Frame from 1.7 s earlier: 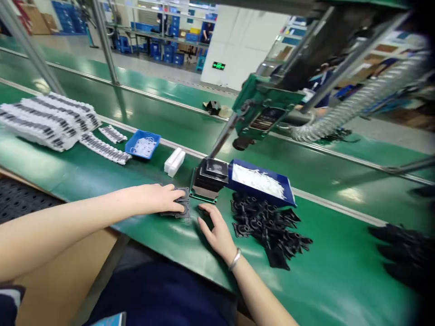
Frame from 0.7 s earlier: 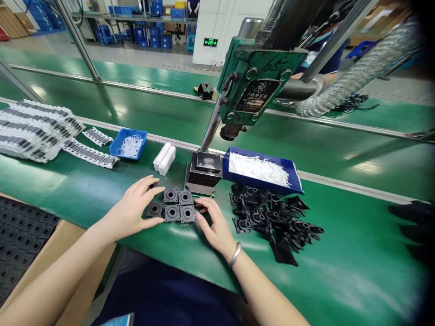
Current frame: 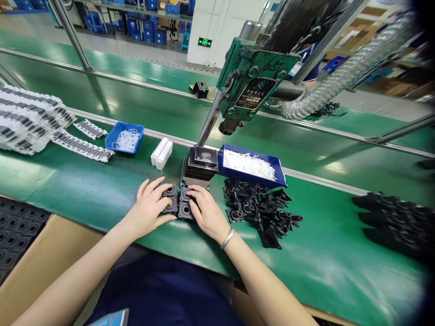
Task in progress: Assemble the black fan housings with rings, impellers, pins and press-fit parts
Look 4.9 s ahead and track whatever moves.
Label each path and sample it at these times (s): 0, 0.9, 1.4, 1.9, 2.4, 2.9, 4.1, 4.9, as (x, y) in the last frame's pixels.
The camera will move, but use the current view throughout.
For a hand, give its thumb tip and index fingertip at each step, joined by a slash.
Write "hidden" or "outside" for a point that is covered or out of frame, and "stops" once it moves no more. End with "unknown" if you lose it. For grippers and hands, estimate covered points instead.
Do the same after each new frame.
black square fan housing: (186, 194) (192, 192) (192, 192) (201, 197) stops
black square fan housing: (186, 210) (189, 215) (192, 208) (202, 212) stops
black square fan housing: (171, 191) (172, 187) (180, 191) (189, 196) stops
black square fan housing: (171, 206) (172, 202) (177, 206) (189, 211) stops
black square fan housing: hidden (154, 183) (157, 183) (157, 183) (160, 181) (163, 180) (177, 190) (176, 191)
left hand: (173, 214)/(170, 206) (170, 208)/(173, 205) (172, 211)/(178, 207) (184, 219)/(188, 206) (153, 193)/(158, 188) (164, 195)/(163, 185) (172, 201)/(176, 192) (158, 211)/(160, 195)
right hand: (191, 202)/(186, 195) (186, 226)/(191, 217) (194, 216)/(191, 209) (203, 222)/(202, 212) (211, 217)/(214, 199) (212, 214)/(212, 200) stops

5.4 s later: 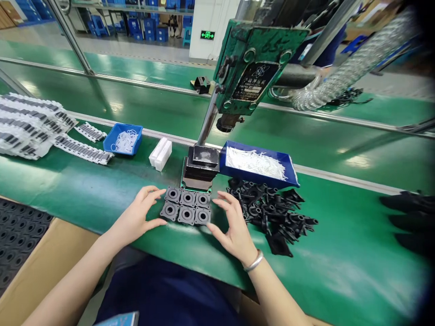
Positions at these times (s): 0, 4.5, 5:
left hand: (167, 218)/(168, 191) (50, 219)/(44, 221) (14, 227)/(14, 228)

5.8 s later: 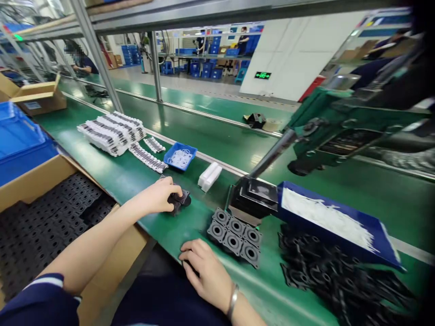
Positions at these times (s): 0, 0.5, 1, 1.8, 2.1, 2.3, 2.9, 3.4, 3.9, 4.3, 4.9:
black square fan housing: (184, 199) (193, 200) (193, 210) (199, 208) (214, 208) (215, 208) (214, 207) (213, 204) stops
black square fan housing: hidden hidden hidden hidden hidden hidden hidden (182, 199) (183, 210) (201, 215) (209, 216)
black square fan housing: hidden hidden (161, 192) (161, 192) (161, 192) (161, 192) (161, 192) (164, 193) (172, 203) (188, 207) (197, 206)
left hand: (168, 206)/(180, 198) (178, 210)/(190, 203) (187, 204)/(189, 201) (191, 205)/(193, 204) (206, 202)/(194, 207) (206, 200)/(194, 206) (207, 200)/(196, 201) (170, 198)/(168, 191) (180, 218)/(179, 206) (196, 227)/(195, 212) (182, 196)/(179, 184)

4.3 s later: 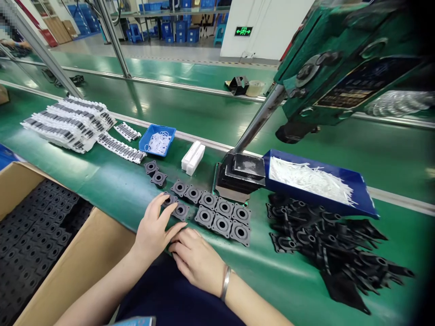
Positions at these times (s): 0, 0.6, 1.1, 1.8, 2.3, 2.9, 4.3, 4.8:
black square fan housing: (152, 167) (152, 167) (151, 166) (153, 167) (163, 174) (168, 184) (166, 194) (166, 194)
black square fan housing: (159, 177) (159, 177) (157, 175) (146, 179) (157, 187) (162, 196) (162, 209) (162, 209)
left hand: (181, 219)/(178, 203) (162, 189)/(156, 176) (160, 181)/(154, 172) (139, 185)/(150, 174) (151, 196)/(168, 167) (165, 209)/(179, 174) (162, 158)/(158, 149) (158, 145)/(154, 141)
right hand: (175, 255)/(170, 252) (176, 254)/(170, 253) (176, 254)/(170, 253) (176, 253)/(170, 252) (176, 253)/(170, 252) (176, 261)/(169, 256) (240, 219)/(245, 191) unknown

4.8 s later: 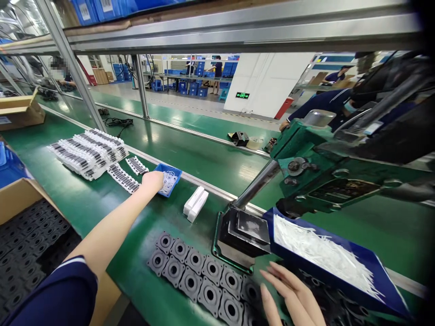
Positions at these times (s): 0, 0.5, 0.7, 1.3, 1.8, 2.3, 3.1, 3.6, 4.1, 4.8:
bunch of white rings: (165, 181) (162, 177) (160, 178) (190, 253) (191, 258) (184, 265) (170, 273) (163, 271) (162, 273) (149, 265)
left hand: (164, 182)/(161, 177) (164, 173)/(160, 175) (166, 173)/(163, 180) (194, 255)/(192, 254) (193, 273)/(195, 262) (187, 275)/(190, 262) (175, 283)/(184, 264) (167, 272)/(177, 261) (163, 276)/(172, 269) (146, 268)/(157, 261)

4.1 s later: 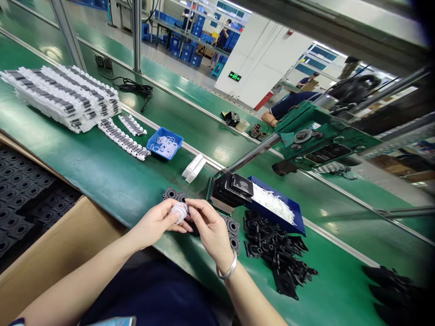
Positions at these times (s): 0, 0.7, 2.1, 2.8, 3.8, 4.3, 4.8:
bunch of white rings: (179, 213) (163, 210) (170, 205) (183, 216) (185, 222) (183, 223) (177, 226)
left hand: (187, 212)/(188, 210) (161, 211)/(171, 207) (165, 205)/(176, 199) (189, 221)/(190, 214) (190, 225)/(194, 215) (187, 224)/(192, 216) (184, 223)/(189, 212)
right hand: (192, 209)/(184, 204) (173, 193)/(169, 188) (188, 202)/(182, 188) (191, 209)/(188, 211) (193, 220)/(188, 220) (191, 222)/(186, 215) (190, 231)/(176, 220)

